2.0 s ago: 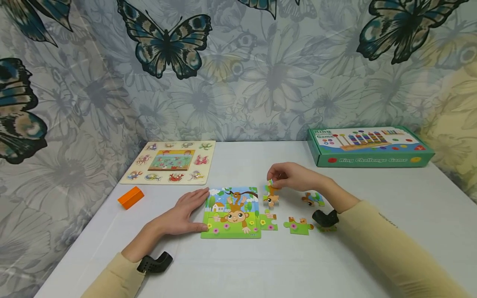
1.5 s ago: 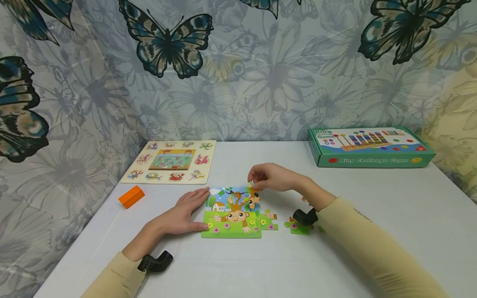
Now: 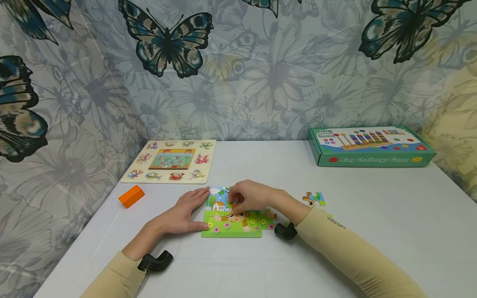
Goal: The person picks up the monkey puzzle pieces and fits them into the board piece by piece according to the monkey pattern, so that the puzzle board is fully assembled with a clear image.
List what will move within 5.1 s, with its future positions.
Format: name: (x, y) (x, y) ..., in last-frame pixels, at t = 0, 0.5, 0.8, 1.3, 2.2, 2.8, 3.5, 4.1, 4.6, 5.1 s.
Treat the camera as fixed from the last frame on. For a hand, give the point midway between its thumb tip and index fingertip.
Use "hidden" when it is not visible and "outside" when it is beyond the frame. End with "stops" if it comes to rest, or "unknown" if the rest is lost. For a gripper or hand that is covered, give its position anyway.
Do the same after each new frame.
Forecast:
right hand: (238, 210) (236, 211) (235, 210) (241, 202) (275, 187) (301, 186) (315, 193) (319, 198) (320, 200) (322, 196)

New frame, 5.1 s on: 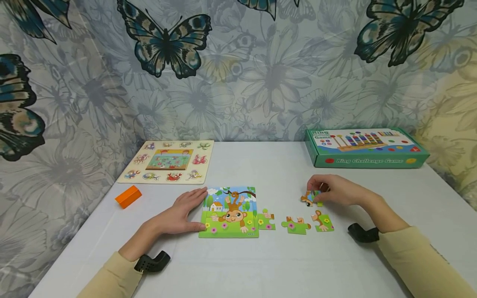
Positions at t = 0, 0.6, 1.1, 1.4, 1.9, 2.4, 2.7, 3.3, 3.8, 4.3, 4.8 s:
jigsaw piece with monkey eye and blue sky: (312, 198) (305, 198) (286, 196) (275, 196) (253, 202) (244, 207) stops
right hand: (318, 196) (313, 192) (294, 191) (284, 190) (261, 194) (251, 201) (250, 205) (248, 212) (249, 209) (262, 207) (275, 214)

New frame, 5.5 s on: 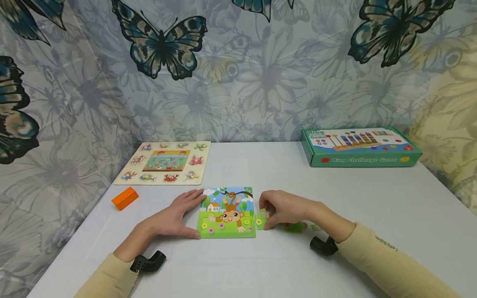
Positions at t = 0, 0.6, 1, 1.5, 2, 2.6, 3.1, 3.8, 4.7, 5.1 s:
green jigsaw piece with yellow and pink flowers: (263, 220) (266, 215) (257, 211) (231, 213) (217, 219) (210, 222) stops
right hand: (269, 219) (273, 208) (264, 202) (237, 205) (223, 211) (216, 215) (216, 222) (218, 224) (259, 207) (277, 206)

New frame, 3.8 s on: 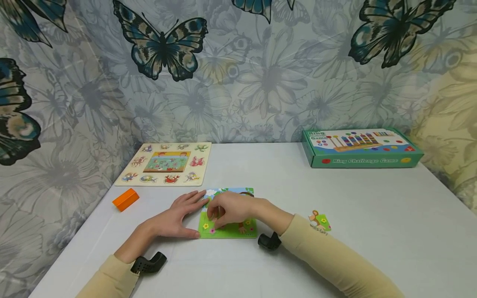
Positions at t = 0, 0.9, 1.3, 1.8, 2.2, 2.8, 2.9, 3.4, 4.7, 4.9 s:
green jigsaw piece with pink flower: (294, 227) (294, 227) (294, 227) (294, 227) (294, 227) (293, 226) (292, 226) (292, 226) (292, 220) (284, 217)
right hand: (218, 225) (259, 208) (278, 207) (290, 211) (296, 221) (297, 227) (296, 227) (296, 227) (297, 213) (289, 209)

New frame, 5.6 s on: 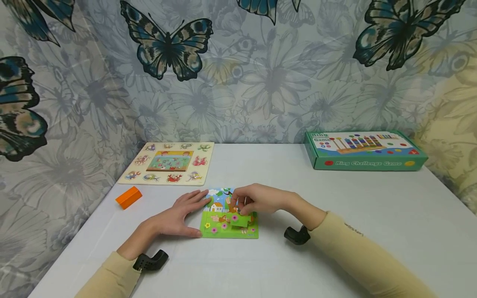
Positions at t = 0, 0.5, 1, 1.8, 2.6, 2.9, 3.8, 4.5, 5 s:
green jigsaw piece with pink flower: (239, 219) (229, 225) stops
right hand: (243, 212) (233, 219) (230, 224) (230, 228) (240, 218) (254, 212) (302, 209) (324, 218) (327, 223)

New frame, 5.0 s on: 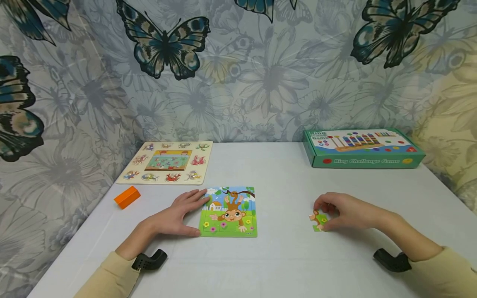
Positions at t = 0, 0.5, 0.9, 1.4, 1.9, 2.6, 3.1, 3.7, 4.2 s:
green jigsaw piece with monkey ear and arm: (320, 221) (319, 220) (319, 223) (295, 219) (259, 214) (246, 220) (246, 222) stops
right hand: (325, 221) (323, 220) (323, 216) (301, 211) (265, 207) (252, 216) (248, 222) (248, 227) (252, 218)

